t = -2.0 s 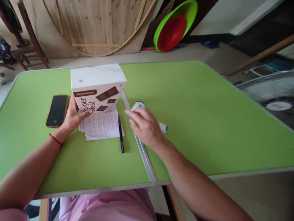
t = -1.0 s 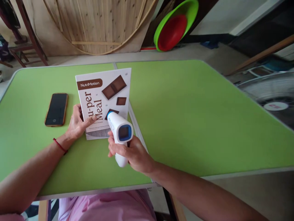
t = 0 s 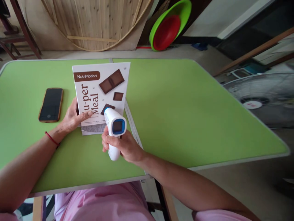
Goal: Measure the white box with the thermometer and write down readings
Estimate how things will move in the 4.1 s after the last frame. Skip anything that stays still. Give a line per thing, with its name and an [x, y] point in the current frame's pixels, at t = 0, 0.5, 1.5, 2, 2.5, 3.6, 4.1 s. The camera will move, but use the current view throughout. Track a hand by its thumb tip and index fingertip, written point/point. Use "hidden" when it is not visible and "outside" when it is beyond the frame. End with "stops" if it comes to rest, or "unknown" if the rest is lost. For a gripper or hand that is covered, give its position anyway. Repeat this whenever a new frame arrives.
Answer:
white NutriMotion Super Meal box: [101, 94] [102, 94] [90, 79] [91, 78] [95, 79] stops
white and blue infrared thermometer: [115, 130] [114, 130] [150, 113] [148, 113] [143, 109] [131, 103] [131, 103]
black pen: [118, 128] [118, 128] [118, 128] [118, 128] [118, 128] [117, 128] [190, 115]
left hand: [93, 112]/[89, 99] [93, 114]/[88, 99] [89, 105]/[83, 93] [89, 103]/[78, 89] [84, 102]/[75, 85] [114, 148]/[115, 151] [112, 142]/[119, 140]
right hand: [104, 140]/[107, 140] [103, 140]/[105, 138] [137, 117]/[137, 112] [135, 118]/[135, 112] [133, 114]/[133, 113] [122, 117]/[116, 122] [143, 108]/[148, 108]

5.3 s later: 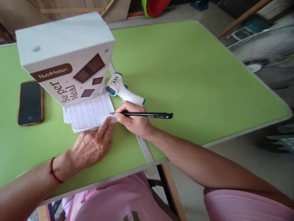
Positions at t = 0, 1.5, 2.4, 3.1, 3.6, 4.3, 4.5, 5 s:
black pen: [142, 115] [144, 114] [148, 113] [149, 113] [145, 113] [146, 114] [149, 113] [120, 126]
left hand: [108, 140]/[111, 124] [108, 140]/[111, 124] [107, 141]/[112, 125] [107, 140]/[110, 125] [108, 140]/[110, 124] [108, 139]/[110, 124] [108, 140]/[111, 124] [85, 117]/[82, 115]
right hand: [115, 112]/[120, 118] [116, 112]/[122, 118] [119, 111]/[125, 116] [121, 111]/[125, 116] [119, 111]/[124, 117] [118, 111]/[124, 117] [119, 110]/[124, 115] [118, 110]/[108, 111]

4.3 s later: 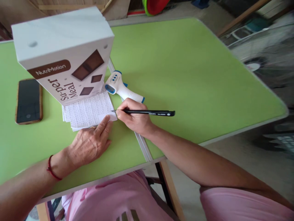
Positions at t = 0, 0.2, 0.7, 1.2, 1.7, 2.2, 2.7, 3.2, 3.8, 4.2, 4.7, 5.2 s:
white NutriMotion Super Meal box: [67, 57] [67, 57] [67, 57] [69, 63] [71, 68] [82, 75] [82, 75] [82, 74] [78, 71] [77, 71] [72, 63] [79, 67]
white and blue infrared thermometer: [122, 89] [122, 89] [122, 89] [119, 88] [124, 82] [101, 118] [97, 120] [98, 120] [129, 107] [142, 107] [128, 93] [130, 94]
black pen: [144, 112] [147, 111] [118, 123] [115, 126] stops
left hand: [107, 138]/[109, 122] [107, 138]/[109, 122] [83, 115]/[80, 113] unknown
right hand: [117, 109]/[122, 116] [118, 109]/[123, 113] [116, 109]/[107, 110] [118, 101]/[121, 87] [114, 97]/[117, 86] [95, 126]/[93, 117] [94, 124]/[93, 119] [93, 122]/[94, 123] [117, 114]/[118, 113] [128, 114]/[127, 112] [122, 103]/[127, 98] [115, 110]/[119, 102]

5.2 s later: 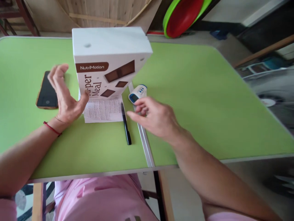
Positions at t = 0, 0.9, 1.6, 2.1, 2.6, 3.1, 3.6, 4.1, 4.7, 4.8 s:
black pen: [126, 124] [159, 105] [149, 115] [147, 117] [147, 117] [149, 115] stops
right hand: [127, 112]/[132, 105] [136, 106]/[124, 108] [119, 112]/[121, 116] [118, 113]/[120, 117] [119, 113]/[121, 116] [119, 112]/[122, 116] stops

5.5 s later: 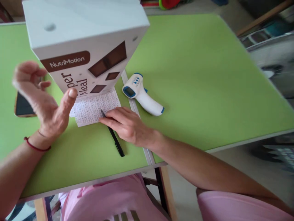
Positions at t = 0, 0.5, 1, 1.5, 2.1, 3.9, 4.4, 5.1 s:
white NutriMotion Super Meal box: [88, 52] [87, 51] [89, 57] [92, 60] [92, 62] [84, 52] stops
white and blue infrared thermometer: [142, 94] [137, 92] [133, 118] [118, 117] [118, 117] [146, 94] stops
black pen: [113, 134] [111, 136] [111, 136] [111, 136] [111, 136] [117, 135] [144, 111] [146, 115]
right hand: [107, 122]/[98, 122] [129, 103]/[138, 98] [122, 136]/[118, 125] [107, 130]/[108, 124] [105, 130]/[110, 127] [108, 129]/[104, 125] [138, 110]/[141, 89] [115, 113]/[119, 116]

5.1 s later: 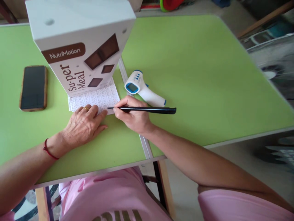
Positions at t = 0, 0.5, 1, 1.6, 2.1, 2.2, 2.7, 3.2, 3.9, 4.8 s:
black pen: [142, 109] [139, 110] [139, 110] [140, 110] [140, 109] [140, 110] [143, 108] [145, 108] [142, 108] [123, 107]
right hand: [113, 108]/[117, 111] [112, 108]/[114, 111] [112, 109]/[115, 113] [113, 109]/[116, 112] [114, 108]/[117, 111] [114, 108]/[117, 112] [116, 106]/[119, 111] [117, 106]/[120, 111] [115, 106]/[118, 110] [126, 96]/[114, 94]

